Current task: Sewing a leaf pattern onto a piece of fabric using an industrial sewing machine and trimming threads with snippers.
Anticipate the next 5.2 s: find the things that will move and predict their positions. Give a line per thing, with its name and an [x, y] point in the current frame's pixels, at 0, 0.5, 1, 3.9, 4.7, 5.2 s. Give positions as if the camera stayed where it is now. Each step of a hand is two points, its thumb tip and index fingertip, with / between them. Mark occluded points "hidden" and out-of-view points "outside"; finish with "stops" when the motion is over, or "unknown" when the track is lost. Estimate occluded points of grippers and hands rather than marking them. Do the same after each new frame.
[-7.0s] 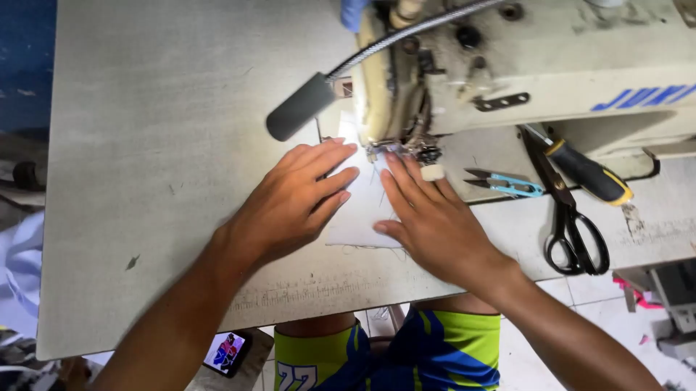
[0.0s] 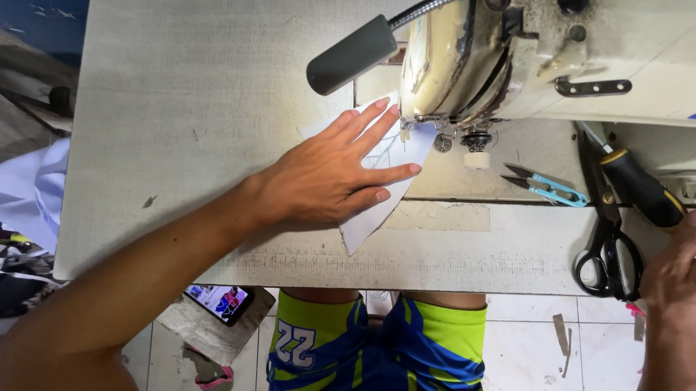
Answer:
white fabric piece with stitched leaf pattern: [381, 163] [388, 165] [378, 170] [370, 103] [399, 97] [404, 116]
left hand: [389, 194]/[419, 170] [394, 202]/[423, 175] [367, 207]/[368, 185] [361, 126]/[363, 113] [383, 125]/[397, 93] [404, 160]/[406, 114]

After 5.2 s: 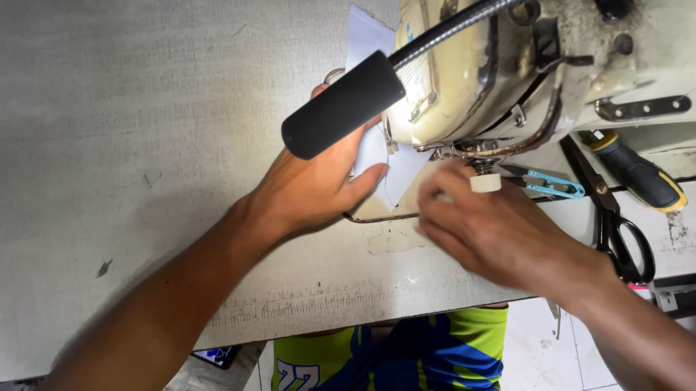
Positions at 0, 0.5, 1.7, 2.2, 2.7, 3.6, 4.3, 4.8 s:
white fabric piece with stitched leaf pattern: [378, 119] [379, 119] [379, 126] [380, 113] [371, 116] [422, 206] [406, 205] [409, 209]
left hand: [385, 169]/[380, 117] [397, 182]/[380, 92] [394, 169]/[392, 86] [391, 171]/[380, 88] [388, 165]/[375, 88] [392, 177]/[395, 162] [383, 212]/[378, 167] [397, 230]/[401, 177]
right hand: [418, 232]/[437, 235] [405, 206]/[410, 173] [409, 203]/[417, 157] unknown

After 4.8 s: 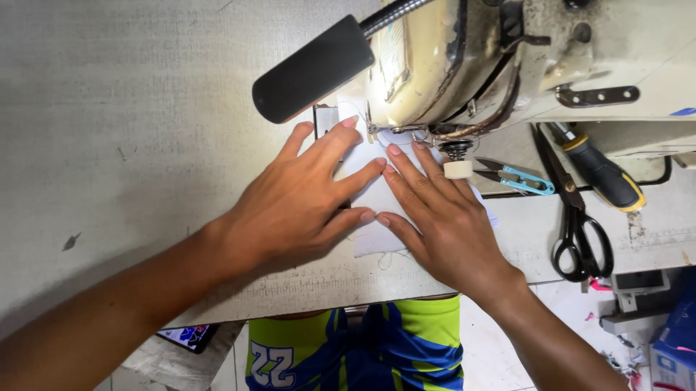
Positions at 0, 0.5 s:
right hand: [379, 216]/[383, 169] [366, 225]/[386, 178]

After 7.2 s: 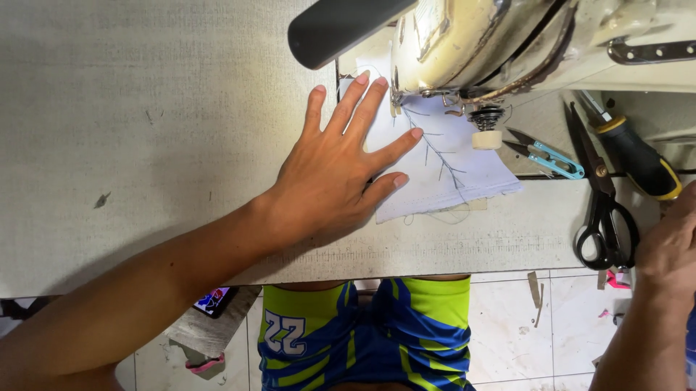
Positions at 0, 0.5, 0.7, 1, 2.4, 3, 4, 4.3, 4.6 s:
white fabric piece with stitched leaf pattern: [430, 161] [433, 160] [425, 158] [434, 155] [384, 108] [379, 77] [372, 74] [377, 74] [374, 81]
left hand: [404, 177]/[420, 130] [405, 179]/[423, 136] [363, 127]/[385, 102] [366, 127]/[392, 87] [366, 110]/[378, 71] [396, 147]/[395, 131] [382, 172]/[391, 144] stops

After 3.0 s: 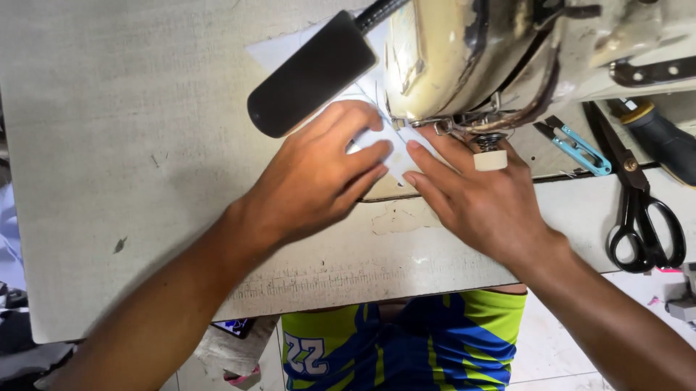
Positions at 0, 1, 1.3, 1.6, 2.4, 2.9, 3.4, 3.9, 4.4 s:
left hand: [388, 164]/[385, 148] [376, 190]/[384, 160] [373, 191]/[383, 159] [374, 191]/[381, 160] [376, 189]/[382, 159] [374, 186]/[381, 157] [375, 188]/[382, 158] [374, 185]/[384, 154] [394, 169]/[380, 158]
right hand: [410, 177]/[409, 144] [400, 180]/[400, 158] [397, 179]/[397, 157] [397, 180]/[395, 156] [397, 180]/[398, 154] [397, 179]/[398, 153] [398, 179]/[399, 153] [399, 179]/[400, 150] [424, 163]/[418, 134]

